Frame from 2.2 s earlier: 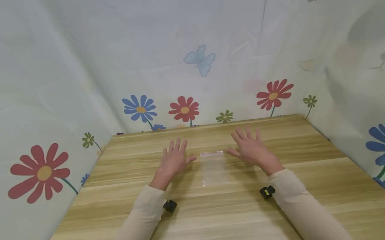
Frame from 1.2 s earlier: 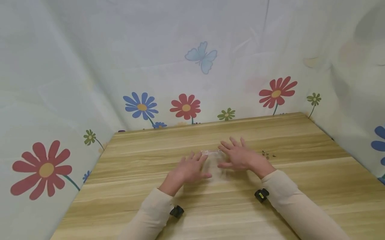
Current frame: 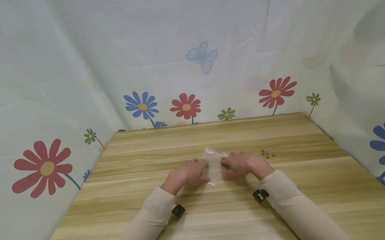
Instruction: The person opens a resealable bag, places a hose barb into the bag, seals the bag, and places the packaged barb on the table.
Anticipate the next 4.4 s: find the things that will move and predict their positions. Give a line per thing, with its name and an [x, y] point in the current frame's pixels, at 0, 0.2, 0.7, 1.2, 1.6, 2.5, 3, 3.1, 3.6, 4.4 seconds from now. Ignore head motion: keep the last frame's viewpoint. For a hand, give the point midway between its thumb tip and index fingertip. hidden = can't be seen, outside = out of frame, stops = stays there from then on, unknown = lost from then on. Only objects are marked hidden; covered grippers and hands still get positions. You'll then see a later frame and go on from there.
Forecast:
clear resealable plastic bag: [215, 167] [214, 167] [208, 163] [208, 162] [209, 162] [214, 162] [215, 162] [215, 162] [215, 162] [214, 166]
left hand: [205, 169] [206, 169] [213, 179] [203, 176] [201, 172] [200, 158] [202, 160] [201, 161] [202, 158] [205, 161]
right hand: [217, 166] [215, 165] [212, 163] [216, 166] [219, 174] [223, 154] [222, 158] [221, 158] [219, 154] [213, 151]

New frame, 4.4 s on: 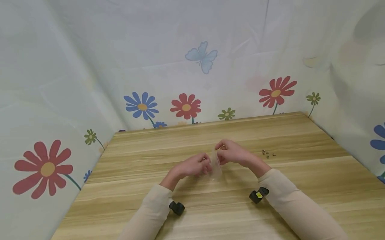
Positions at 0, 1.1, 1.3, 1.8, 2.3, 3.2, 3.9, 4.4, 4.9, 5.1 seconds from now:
right hand: [213, 151] [214, 160] [214, 159] [213, 162] [211, 165] [211, 167] [211, 166] [212, 166] [214, 165] [218, 162]

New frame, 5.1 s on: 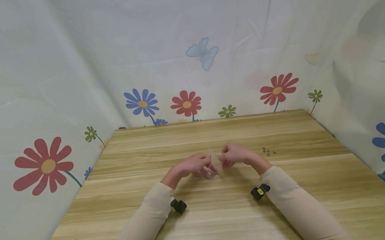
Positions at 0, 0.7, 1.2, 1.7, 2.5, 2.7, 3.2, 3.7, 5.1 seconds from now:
left hand: [208, 164] [205, 165] [207, 160] [211, 156] stops
right hand: [218, 159] [213, 156] [214, 157] [211, 158] [208, 165] [209, 166] [206, 165] [214, 153] [267, 147]

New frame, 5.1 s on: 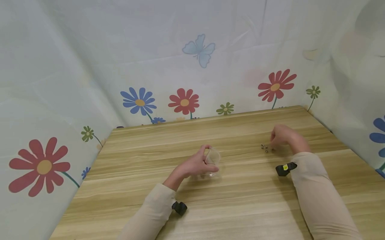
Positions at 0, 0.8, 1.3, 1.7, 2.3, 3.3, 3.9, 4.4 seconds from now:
small metal hose barb: [273, 149] [270, 149] [267, 144] [260, 139] [244, 142] hidden hidden hidden
right hand: [265, 145] [268, 148] [264, 143] [255, 138] [240, 140] [213, 157] [212, 157] [230, 144]

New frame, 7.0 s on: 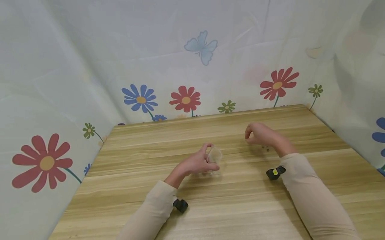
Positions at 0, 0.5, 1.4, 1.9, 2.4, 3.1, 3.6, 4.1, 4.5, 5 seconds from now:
small metal hose barb: [247, 141] [227, 147] [216, 155] hidden hidden hidden hidden hidden hidden hidden
small metal hose barb: [268, 146] [268, 146] [268, 146] [268, 146] [268, 146] [268, 146] [268, 146] [267, 145] [267, 144] [254, 138]
right hand: [241, 140] [224, 147] [214, 154] [214, 154] [232, 141] [258, 140] [262, 144] [261, 145] [261, 145] [248, 137]

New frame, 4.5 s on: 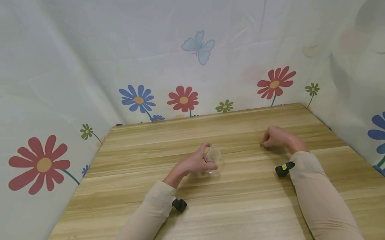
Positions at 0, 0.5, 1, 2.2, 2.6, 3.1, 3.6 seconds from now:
small metal hose barb: [264, 143] [251, 137] [229, 146] [213, 154] [213, 154] [213, 160] [212, 159]
right hand: [259, 144] [246, 136] [225, 147] [210, 153] [210, 152] [212, 150] [231, 138]

